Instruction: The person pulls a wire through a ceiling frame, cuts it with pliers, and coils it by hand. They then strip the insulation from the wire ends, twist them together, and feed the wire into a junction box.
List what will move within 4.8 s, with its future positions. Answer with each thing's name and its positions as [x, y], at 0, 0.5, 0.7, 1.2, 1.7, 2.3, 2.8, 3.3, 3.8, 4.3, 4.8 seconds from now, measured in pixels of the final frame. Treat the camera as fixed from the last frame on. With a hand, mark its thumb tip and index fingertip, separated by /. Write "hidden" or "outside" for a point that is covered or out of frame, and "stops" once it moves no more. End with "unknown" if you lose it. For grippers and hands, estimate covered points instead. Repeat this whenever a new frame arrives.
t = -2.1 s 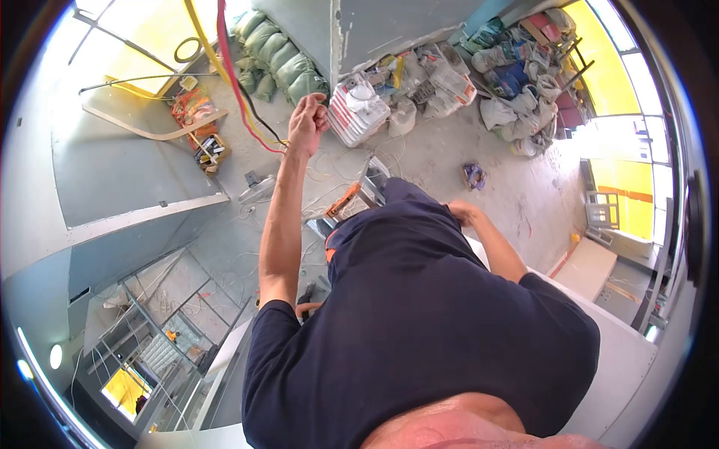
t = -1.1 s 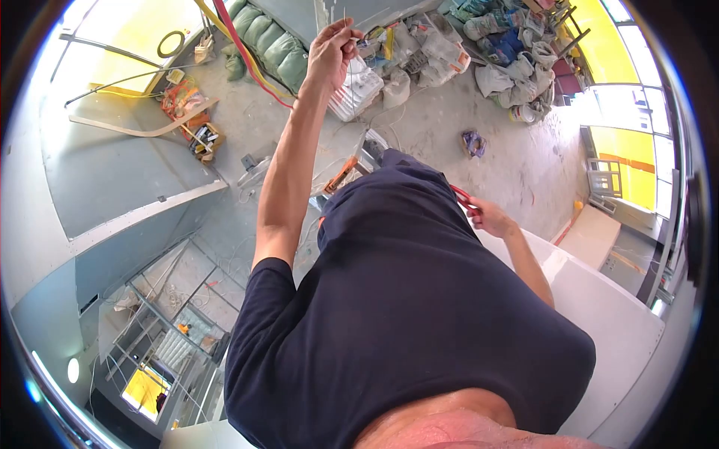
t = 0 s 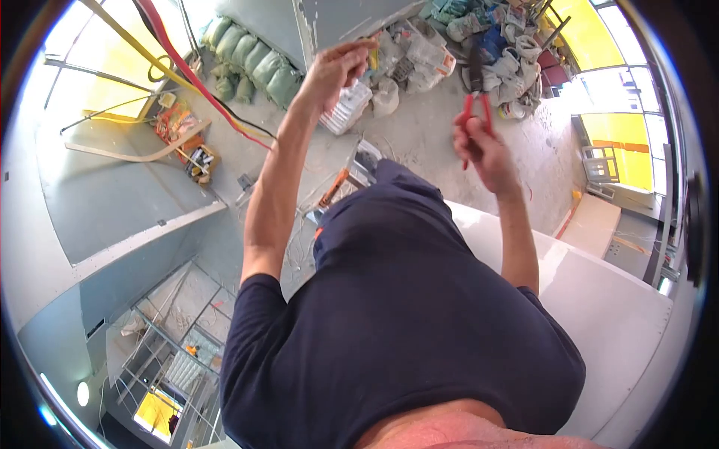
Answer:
red-handled pliers: [476, 99] [407, 107] [409, 104] [403, 107] [397, 106] [394, 115] [397, 124] [414, 106] [416, 114] [413, 112] [418, 102]
thin silver pull wire: [366, 44] [360, 69] [361, 69] [359, 74] [355, 75] [345, 76] [351, 70] [368, 74] [370, 82] [368, 82] [371, 69]
left hand: [363, 51]/[376, 48] [362, 75]/[372, 69] [360, 76]/[371, 72] [356, 81]/[366, 77] [351, 81]/[359, 76] [345, 82]/[350, 71] [353, 72]/[362, 64] [368, 76]/[377, 80] [370, 86]/[375, 92] [369, 86]/[374, 91] [373, 76]/[376, 80]
right hand: [477, 121]/[457, 123] [423, 131]/[412, 122] [422, 130]/[415, 118] [417, 134]/[413, 108] [413, 132]/[408, 108] [408, 143]/[394, 136] [424, 146]/[392, 146] [431, 134]/[423, 108] [432, 142]/[425, 106] [432, 140]/[424, 108] [438, 128]/[428, 102]

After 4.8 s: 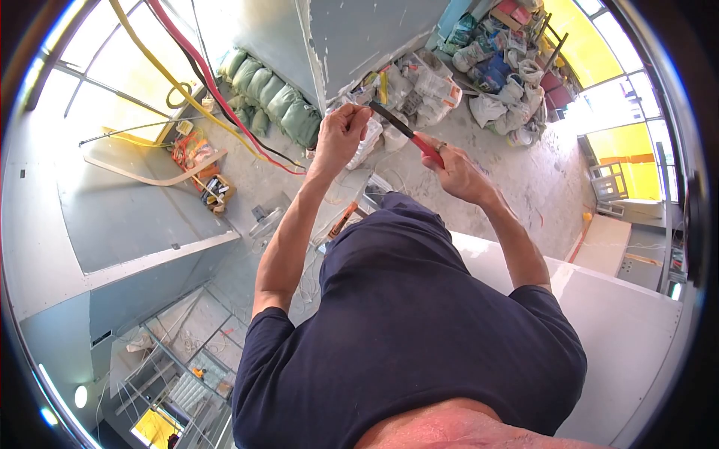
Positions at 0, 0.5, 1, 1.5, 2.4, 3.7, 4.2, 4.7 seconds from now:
red-handled pliers: [410, 135] [385, 107] [346, 98] [342, 98] [357, 103] [379, 97] [373, 106] [381, 110]
thin silver pull wire: [367, 107] [342, 84] [295, 91] [291, 93] [305, 104] [327, 85] [326, 90] [330, 96]
left hand: [368, 113]/[372, 117] [329, 91]/[339, 90] [290, 93]/[305, 94] [286, 92]/[303, 96] [300, 113]/[307, 113] [320, 93]/[324, 80] [325, 97]/[329, 90] [328, 101]/[333, 101]
right hand: [429, 158]/[419, 134] [394, 129]/[387, 99] [357, 107]/[340, 85] [358, 102]/[338, 83] [372, 108]/[351, 90] [392, 125]/[380, 97] [394, 126]/[378, 89] [403, 127]/[381, 96]

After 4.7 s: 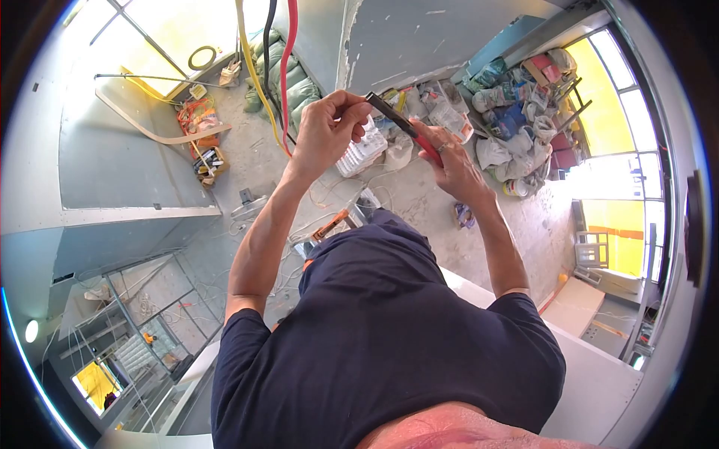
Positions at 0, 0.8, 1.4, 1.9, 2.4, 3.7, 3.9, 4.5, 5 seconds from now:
red-handled pliers: [409, 130] [407, 140] [405, 139] [401, 146] [396, 158] [397, 139] [396, 139] [431, 197] [419, 235]
thin silver pull wire: [367, 102] [368, 107] [369, 107] [363, 111] [359, 104] [358, 116] [358, 117] [322, 162] [303, 168]
left hand: [365, 107]/[368, 109] [365, 111]/[369, 116] [364, 113]/[368, 117] [358, 119]/[358, 115] [360, 112]/[360, 97] [360, 121]/[362, 119] [358, 122]/[360, 121] [333, 135]/[337, 136] [310, 138]/[313, 140]
right hand: [424, 152]/[414, 117] [419, 167]/[412, 133] [418, 163]/[411, 133] [416, 172]/[405, 148] [428, 179]/[393, 173] [415, 162]/[406, 129] [414, 160]/[404, 130] [430, 208]/[433, 201] [420, 236]/[419, 240]

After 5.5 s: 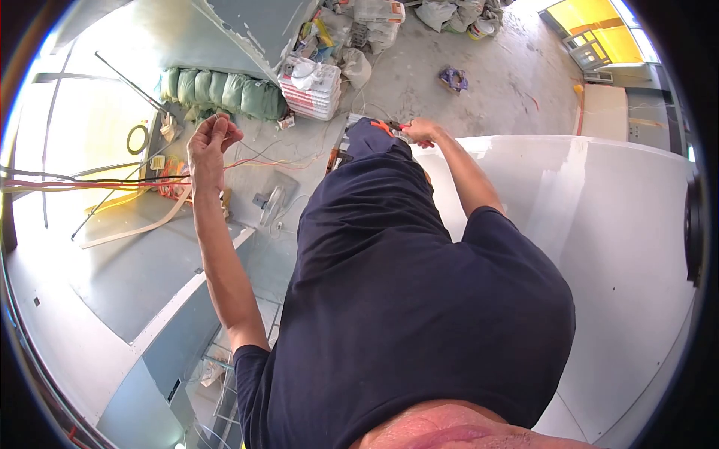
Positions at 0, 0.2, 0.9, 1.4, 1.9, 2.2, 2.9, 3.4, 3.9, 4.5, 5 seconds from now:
thin silver pull wire: [244, 146] [241, 149] [236, 130] [246, 98] [244, 104] [244, 116] [236, 150] [250, 125] [237, 130] [227, 120] [224, 115]
left hand: [221, 119]/[229, 118] [218, 121]/[224, 119] [218, 103]/[226, 100] [232, 74]/[239, 71] [238, 91]/[243, 86] [237, 105]/[243, 97] [229, 146]/[236, 137] [247, 125]/[253, 118] [235, 129]/[240, 123] [229, 123]/[233, 119] [226, 117]/[227, 113]
right hand: [406, 133]/[412, 139] [411, 137]/[410, 141] [427, 154]/[424, 145] [415, 131]/[409, 128] [413, 127]/[417, 124] [419, 104]/[415, 94] unknown

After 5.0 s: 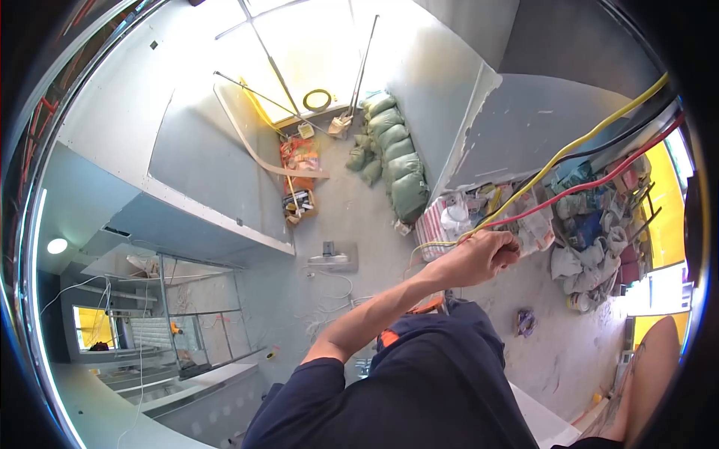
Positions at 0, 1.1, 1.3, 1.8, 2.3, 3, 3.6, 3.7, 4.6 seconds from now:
thin silver pull wire: [512, 251] [540, 280] [541, 281] [611, 332] hidden hidden hidden hidden hidden
left hand: [514, 255]/[513, 252] [534, 279]/[541, 275] [538, 280]/[545, 273] [657, 233]/[618, 197] unknown

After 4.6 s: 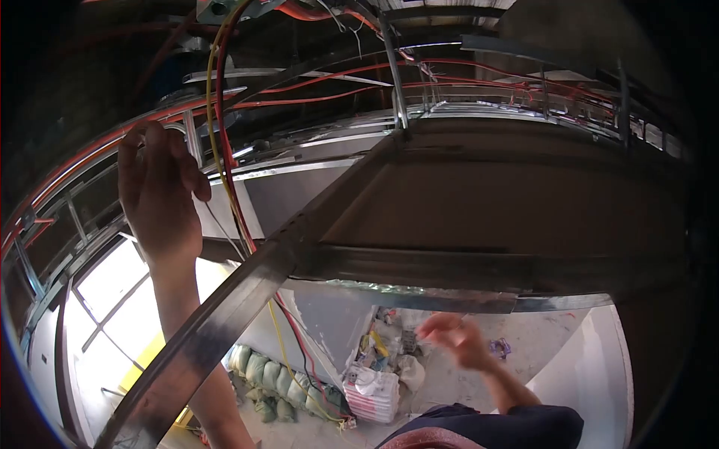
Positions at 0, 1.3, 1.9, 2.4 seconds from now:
thin silver pull wire: [211, 211] [211, 237] [222, 192] [227, 168]
left hand: [156, 131]/[165, 124] [158, 176]/[165, 173] [209, 72]/[214, 71] [250, 17]/[248, 10]
right hand: [434, 338]/[429, 329] [300, 189]/[279, 182] [256, 181]/[207, 160] [251, 156]/[227, 106]

